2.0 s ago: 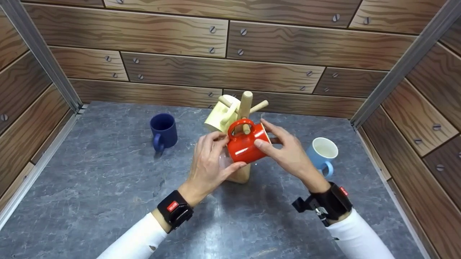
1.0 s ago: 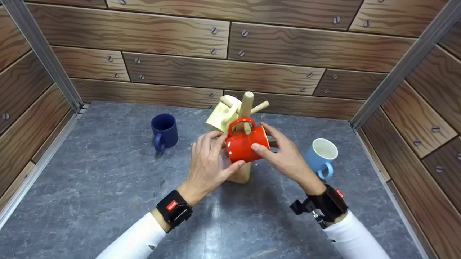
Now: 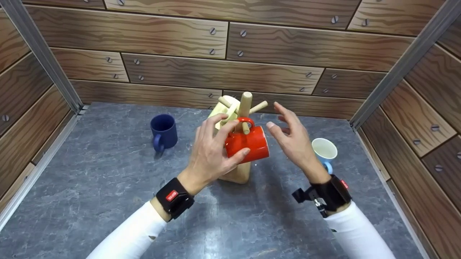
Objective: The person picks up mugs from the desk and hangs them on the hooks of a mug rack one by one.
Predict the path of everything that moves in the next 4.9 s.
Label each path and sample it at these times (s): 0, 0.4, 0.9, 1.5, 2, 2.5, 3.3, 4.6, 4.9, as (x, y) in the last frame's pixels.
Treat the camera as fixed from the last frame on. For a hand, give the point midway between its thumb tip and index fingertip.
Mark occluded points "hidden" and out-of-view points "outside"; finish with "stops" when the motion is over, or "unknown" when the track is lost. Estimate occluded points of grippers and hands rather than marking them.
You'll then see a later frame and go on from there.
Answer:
red mug: (248, 143) (252, 145) (252, 145) (245, 148) (236, 148) (230, 145) (225, 140) (220, 133) (220, 133)
wooden mug rack: (243, 128) (244, 113) (244, 114) (245, 117) (240, 128) (241, 128) (241, 132) (238, 138) (238, 138)
left hand: (250, 139) (259, 136) (258, 136) (253, 136) (240, 132) (232, 126) (229, 118) (205, 120) (199, 131)
right hand: (277, 117) (271, 111) (269, 108) (272, 113) (273, 120) (271, 128) (267, 132) (301, 136) (308, 141)

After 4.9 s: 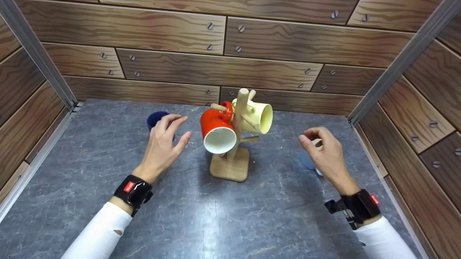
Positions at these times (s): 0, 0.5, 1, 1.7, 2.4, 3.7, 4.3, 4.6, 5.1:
light blue mug: (310, 157) (310, 157) (310, 157) (313, 153) (313, 153) (279, 167) (260, 173) (251, 176) (243, 176)
left hand: (197, 129) (188, 145) (184, 152) (183, 155) (187, 160) (212, 169) (232, 179) (240, 177) (247, 176)
right hand: (308, 138) (319, 141) (321, 142) (319, 142) (320, 145) (284, 157) (265, 164) (255, 167) (245, 170)

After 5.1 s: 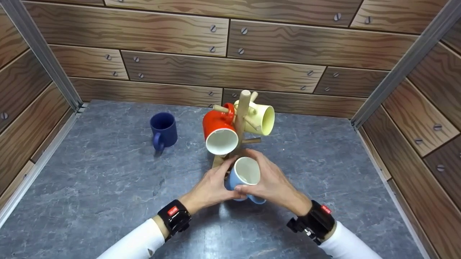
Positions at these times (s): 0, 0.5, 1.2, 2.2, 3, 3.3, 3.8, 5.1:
light blue mug: (244, 178) (240, 178) (227, 177) (214, 175) (207, 168) (207, 167) (207, 166) (220, 165)
left hand: (249, 178) (246, 180) (234, 177) (219, 175) (210, 165) (210, 163) (210, 162) (216, 162)
right hand: (247, 171) (243, 173) (256, 178) (243, 177) (238, 164) (239, 163) (240, 162) (244, 159)

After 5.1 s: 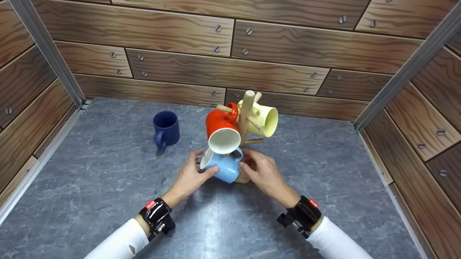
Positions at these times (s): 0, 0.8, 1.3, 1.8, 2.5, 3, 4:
left hand: (218, 161) (207, 153) (197, 139) (191, 124) (179, 117) (177, 122) (176, 127)
right hand: (246, 160) (253, 159) (270, 157) (281, 161) (289, 164) stops

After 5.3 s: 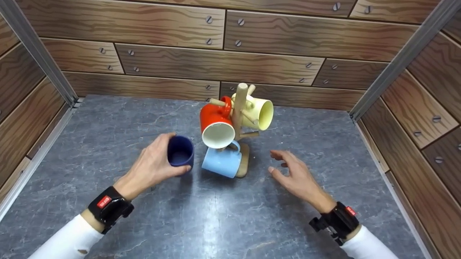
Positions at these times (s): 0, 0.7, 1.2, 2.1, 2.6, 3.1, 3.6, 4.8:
dark blue mug: (180, 153) (205, 177) (226, 181) (247, 177) (258, 166) (264, 154) (269, 145) (261, 136)
left hand: (191, 154) (216, 177) (236, 182) (254, 178) (242, 166) (241, 154) (246, 145) (247, 137)
right hand: (275, 163) (261, 170) (246, 182) (253, 181) (267, 166) (276, 155) (281, 145) (276, 137)

